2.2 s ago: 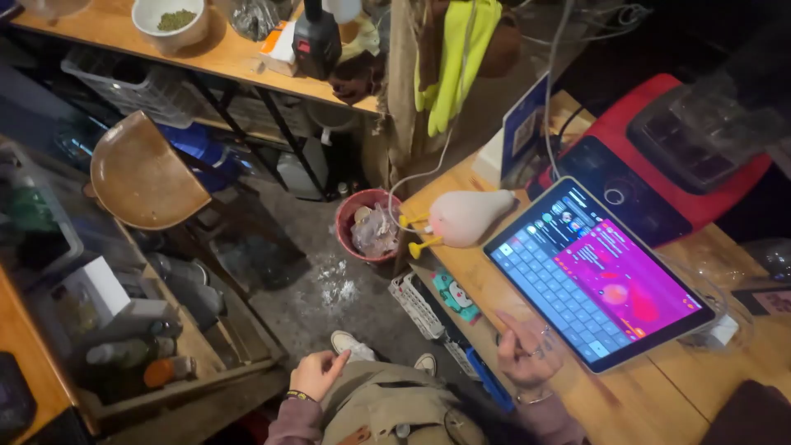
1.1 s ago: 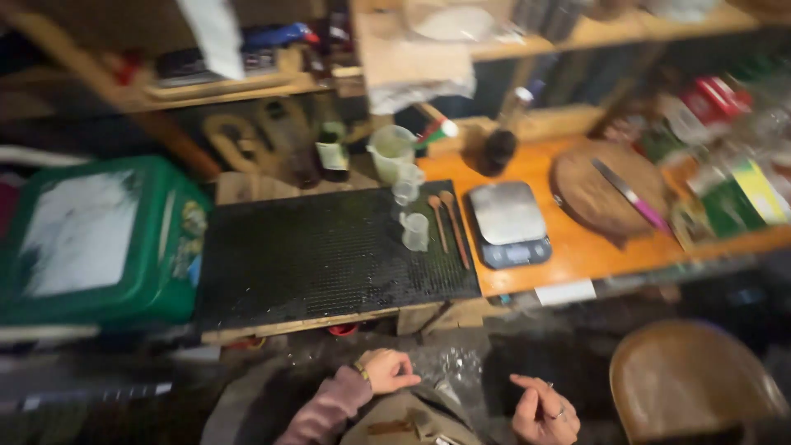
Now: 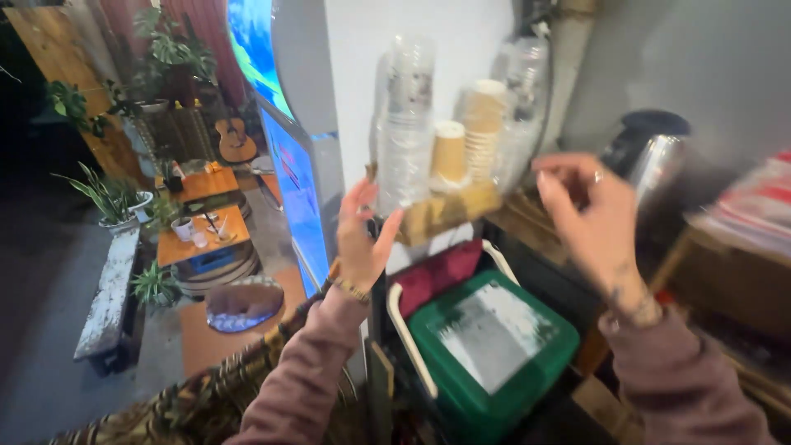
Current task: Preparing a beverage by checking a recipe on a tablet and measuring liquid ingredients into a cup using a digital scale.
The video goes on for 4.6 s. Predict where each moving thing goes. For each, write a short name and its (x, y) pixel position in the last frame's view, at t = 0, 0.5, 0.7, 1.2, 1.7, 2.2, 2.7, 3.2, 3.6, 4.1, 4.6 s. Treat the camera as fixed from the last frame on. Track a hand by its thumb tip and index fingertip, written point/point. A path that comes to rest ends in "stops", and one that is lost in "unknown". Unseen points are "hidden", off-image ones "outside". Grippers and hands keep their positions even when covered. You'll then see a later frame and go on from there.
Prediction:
clear plastic cup: hidden (412, 71) (419, 51) (472, 98) outside outside hidden hidden outside outside outside
clear plastic cup: hidden (412, 81) (417, 61) (467, 101) (548, 362) outside outside stops
left hand: (397, 212)/(364, 181) (423, 118)/(379, 101) (420, 120)/(381, 103) (460, 182)/(372, 112) (548, 379)/(544, 299) outside/(619, 426) outside/(590, 440) outside outside outside outside
right hand: (541, 182)/(539, 168) (387, 59)/(446, 41) (392, 37)/(437, 19) (523, 77)/(474, 60) outside outside unknown

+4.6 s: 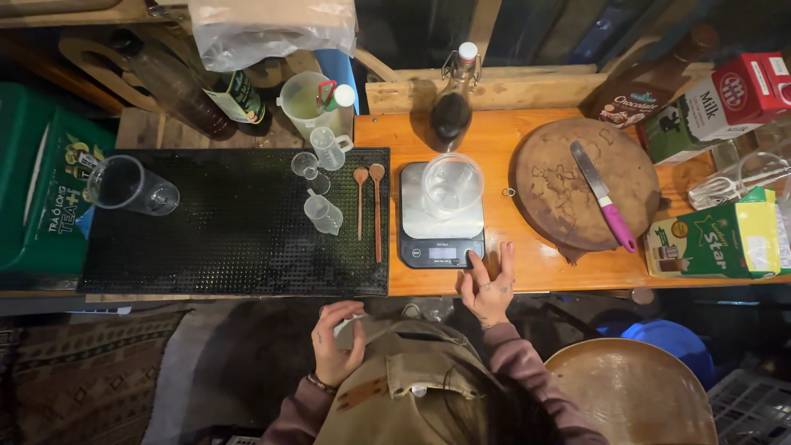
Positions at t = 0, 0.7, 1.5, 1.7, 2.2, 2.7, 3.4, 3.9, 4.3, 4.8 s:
swing-top glass bottle of dark liquid: (452, 108) (452, 108) (452, 108) (452, 108) (452, 108) (452, 108) (452, 108) (452, 108) (452, 108) (514, 87)
left hand: (358, 320)/(352, 309) (363, 326)/(358, 315) (362, 322)/(359, 311) (363, 319)/(359, 309) (360, 319)/(357, 307) (363, 330)/(361, 318) outside/(300, 441) (342, 341)/(333, 344) (317, 327)/(325, 352) (291, 333)/(300, 358)
right hand: (471, 271)/(471, 254) (471, 270)/(475, 252) (472, 272)/(479, 252) (472, 273)/(479, 253) (471, 273)/(479, 252) (471, 274)/(483, 252) (474, 275)/(481, 256) (479, 273)/(488, 255) (473, 102)/(494, 74) (512, 72)/(531, 76)

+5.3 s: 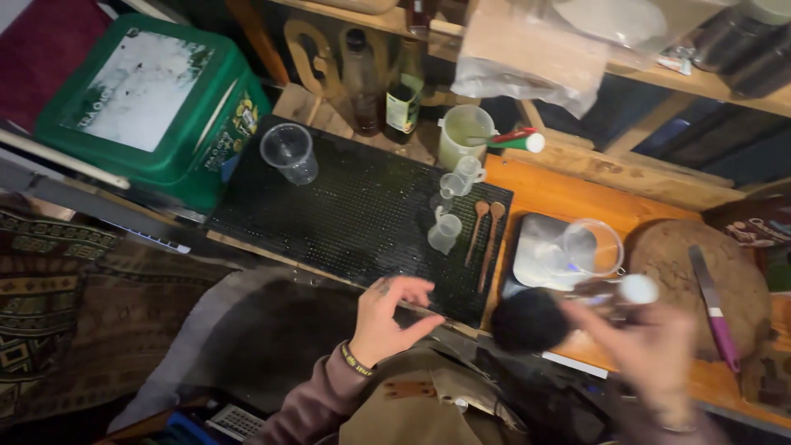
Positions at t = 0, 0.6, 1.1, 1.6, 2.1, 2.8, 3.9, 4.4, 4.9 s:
swing-top glass bottle of dark liquid: (559, 313) (412, 258) (417, 260) (407, 252) (400, 259) (528, 325) (654, 301) stops
left hand: (441, 316)/(427, 288) (427, 273)/(415, 240) (424, 272)/(414, 241) (427, 269)/(410, 243) (400, 299)/(360, 227) (382, 289)/(372, 270) (461, 317)/(463, 314) stops
right hand: (571, 305)/(592, 310) (423, 252)/(422, 244) (411, 193)/(418, 247) (419, 222)/(423, 199) (399, 276)/(416, 230) (487, 335)/(554, 294) (651, 353)/(678, 271) stops

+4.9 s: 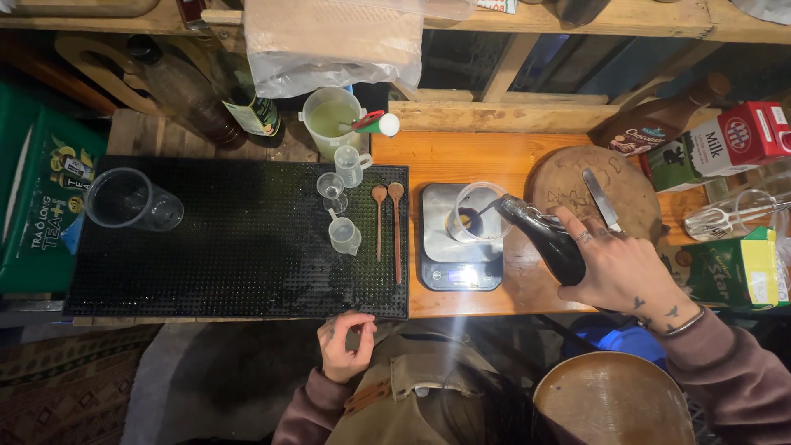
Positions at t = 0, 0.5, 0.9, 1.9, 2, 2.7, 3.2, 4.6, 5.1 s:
clear plastic cup: (476, 214) (476, 214) (476, 214) (471, 213) (469, 200) (441, 137) (448, 137) stops
clear plastic cup: (132, 201) (132, 201) (132, 201) (132, 201) (132, 201) (132, 201) (132, 201) (468, 205) (467, 207)
swing-top glass bottle of dark liquid: (548, 241) (545, 233) (543, 231) (560, 258) (568, 270) (567, 285) hidden (576, 329) (588, 311)
left hand: (368, 322)/(370, 319) (367, 322)/(370, 317) (367, 320)/(369, 317) (490, 244)/(445, 169) (489, 223)/(448, 155) (477, 185)/(420, 130) (189, 200)/(86, 227) (471, 247)/(434, 168) (399, 280)/(404, 273)
right hand: (555, 293)/(558, 208) (556, 287)/(558, 199) (549, 285)/(554, 196) (521, 290)/(600, 220) (530, 296)/(602, 238) (520, 282)/(564, 252) unknown

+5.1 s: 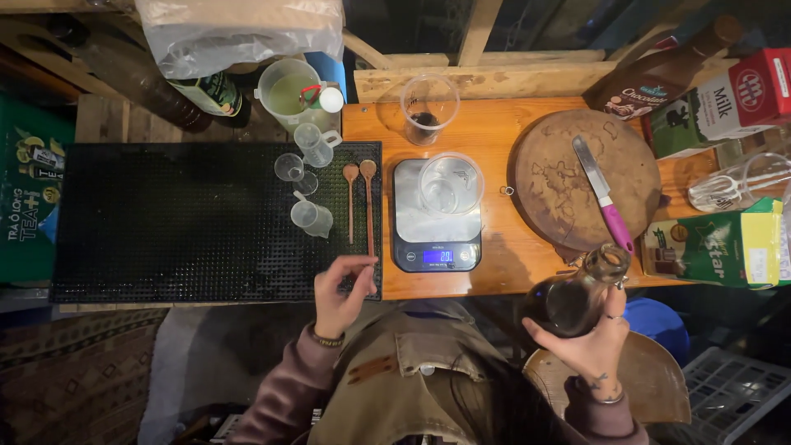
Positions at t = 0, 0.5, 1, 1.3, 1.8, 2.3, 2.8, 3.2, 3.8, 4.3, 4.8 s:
swing-top glass bottle of dark liquid: (576, 297) (560, 273) (519, 227) (516, 217) (514, 214) (512, 205) (511, 200) (510, 205) (510, 209) (496, 190) (500, 183)
left hand: (370, 268)/(376, 261) (407, 308)/(417, 301) (370, 310)/(377, 306) (364, 311)/(371, 306) (361, 310)/(368, 305) stops
right hand: (529, 319)/(589, 283) (529, 311)/(594, 242) (519, 283)/(530, 192) (532, 271)/(528, 180) (529, 270)/(525, 177) (516, 261)/(528, 166) (510, 258)/(526, 156) (521, 261)/(525, 163) (532, 266)/(520, 174) (494, 251)/(507, 149) (494, 237)/(515, 124)

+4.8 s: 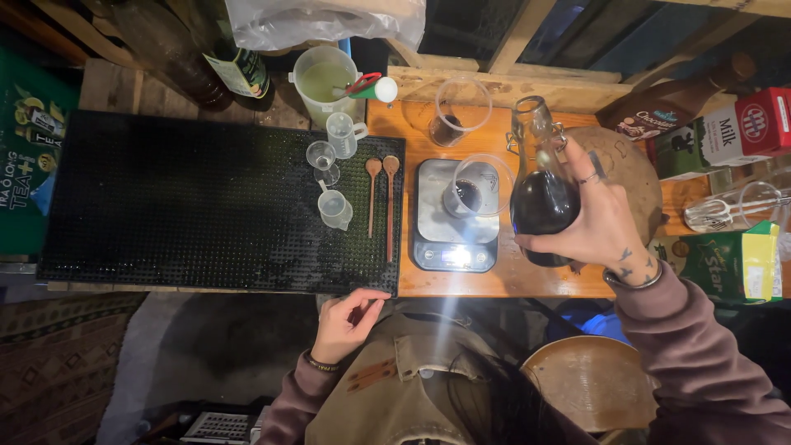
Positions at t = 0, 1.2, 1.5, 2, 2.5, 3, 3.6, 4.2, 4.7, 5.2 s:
swing-top glass bottle of dark liquid: (541, 188) (533, 112) (529, 117) (529, 117) (529, 117) (529, 117) (529, 117) (529, 117) hidden hidden
left hand: (378, 302)/(387, 298) (366, 309)/(374, 304) (369, 305)/(377, 300) (365, 305)/(373, 300) (364, 303)/(373, 299) (366, 301)/(374, 297) (370, 299)/(377, 295) (353, 311)/(362, 308) (320, 364)/(298, 364) outside
right hand: (527, 240)/(559, 133) (491, 134)/(554, 94) (555, 116)/(559, 83) (572, 59)/(583, 42) (550, 81)/(571, 60) (537, 103)/(557, 82) (539, 92)/(555, 78) (610, 229)/(623, 214) outside outside

